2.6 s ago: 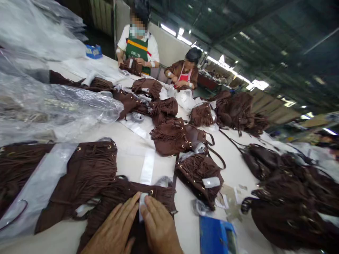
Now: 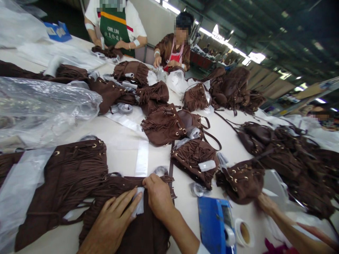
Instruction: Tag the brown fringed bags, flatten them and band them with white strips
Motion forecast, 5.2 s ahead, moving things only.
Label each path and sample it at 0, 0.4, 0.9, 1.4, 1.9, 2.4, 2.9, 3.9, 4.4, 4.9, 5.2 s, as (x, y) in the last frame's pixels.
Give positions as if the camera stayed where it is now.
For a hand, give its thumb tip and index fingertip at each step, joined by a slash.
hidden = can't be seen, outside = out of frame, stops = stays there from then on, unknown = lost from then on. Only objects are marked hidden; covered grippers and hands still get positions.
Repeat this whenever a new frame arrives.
brown fringed bag: (132, 215) (132, 217) (133, 212) (135, 204) (133, 206) (135, 202) (136, 197) (140, 194) (138, 196) (140, 197) (140, 200)
right hand: (148, 187)/(144, 186) (148, 186)/(141, 185) (152, 181)/(145, 178) (132, 182)/(133, 188) (128, 192)/(132, 195) (132, 187)/(132, 191) (135, 188)/(133, 191) (135, 188)/(134, 192) (133, 190)/(134, 191) (134, 189)/(137, 193) (134, 188)/(138, 192)

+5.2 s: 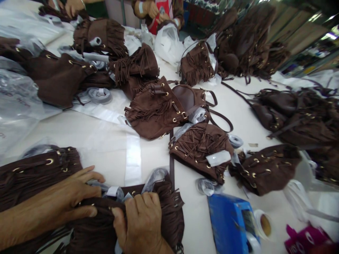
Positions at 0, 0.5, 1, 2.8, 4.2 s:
brown fringed bag: (127, 224) (119, 239) (118, 250) (113, 253) (118, 245)
left hand: (102, 199)/(99, 200) (99, 204)/(93, 199) (93, 194)/(104, 175) (101, 222)/(122, 207) (122, 248)/(127, 221)
right hand: (118, 210)/(125, 213) (119, 210)/(127, 214) (119, 217)/(121, 219) (118, 213)/(119, 213) (131, 151)/(137, 143)

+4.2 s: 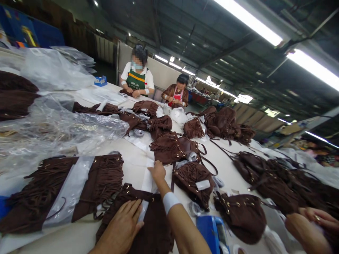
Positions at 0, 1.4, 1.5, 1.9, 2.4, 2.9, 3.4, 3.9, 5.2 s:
brown fringed bag: (139, 220) (143, 206) (143, 206) (141, 217) (138, 228) (139, 230) (139, 230) (138, 232) (138, 227)
translucent white strip: (149, 176) (149, 175) (150, 174) (153, 175) (144, 213) (143, 220) (143, 221) (143, 222) (142, 216)
right hand: (151, 168)/(156, 164) (160, 162)/(160, 159) (159, 160)/(159, 159) (162, 164)/(162, 167) (144, 252)/(138, 242) outside outside outside outside/(135, 245)

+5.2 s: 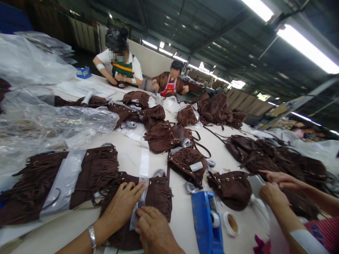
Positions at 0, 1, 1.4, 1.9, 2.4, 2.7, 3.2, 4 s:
translucent white strip: (140, 199) (140, 207) (139, 208) (139, 208) (136, 233) (137, 226) (136, 234) (137, 225)
left hand: (131, 199)/(147, 187) (138, 195)/(148, 186) (140, 202)/(148, 188) (140, 216)/(146, 189) (140, 217)/(146, 190) (140, 218)/(146, 190) (140, 220)/(146, 192) (133, 221)/(147, 192)
right hand: (135, 231)/(135, 223) (138, 245)/(135, 240) (139, 249)/(136, 243) outside outside outside outside (141, 220)/(142, 219)

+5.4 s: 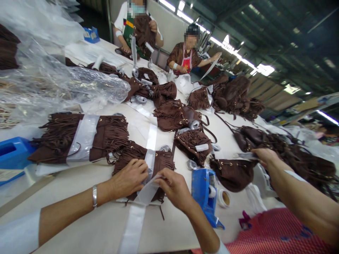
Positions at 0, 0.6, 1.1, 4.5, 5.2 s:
translucent white strip: (148, 186) (146, 175) (146, 175) (149, 176) (145, 177)
piece of clear tape: hidden hidden hidden (225, 241) (149, 169)
left hand: (145, 185)/(146, 180) (139, 188)/(143, 186) (134, 187)/(148, 178) (144, 190)/(149, 179) (143, 187)/(150, 174)
right hand: (158, 180)/(156, 181) (149, 166)/(149, 167) (150, 166)/(152, 162) (220, 242)/(221, 251) (150, 166)/(152, 166)

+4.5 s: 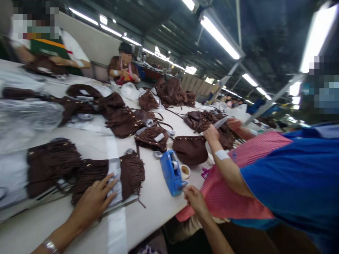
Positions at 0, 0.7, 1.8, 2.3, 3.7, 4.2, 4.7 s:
brown fringed bag: (110, 181) (103, 184) (101, 183) (100, 185) hidden hidden (109, 182)
piece of clear tape: (184, 187) (111, 174) (110, 169) (108, 171) hidden hidden hidden
piece of clear tape: hidden hidden hidden hidden (178, 175) (184, 184) (185, 189)
right hand: (180, 189)/(184, 196) (111, 171)/(113, 170) (110, 172)/(114, 166) (108, 171)/(110, 169) (178, 176)/(181, 181) (185, 185)/(186, 190) (183, 191)/(186, 196)

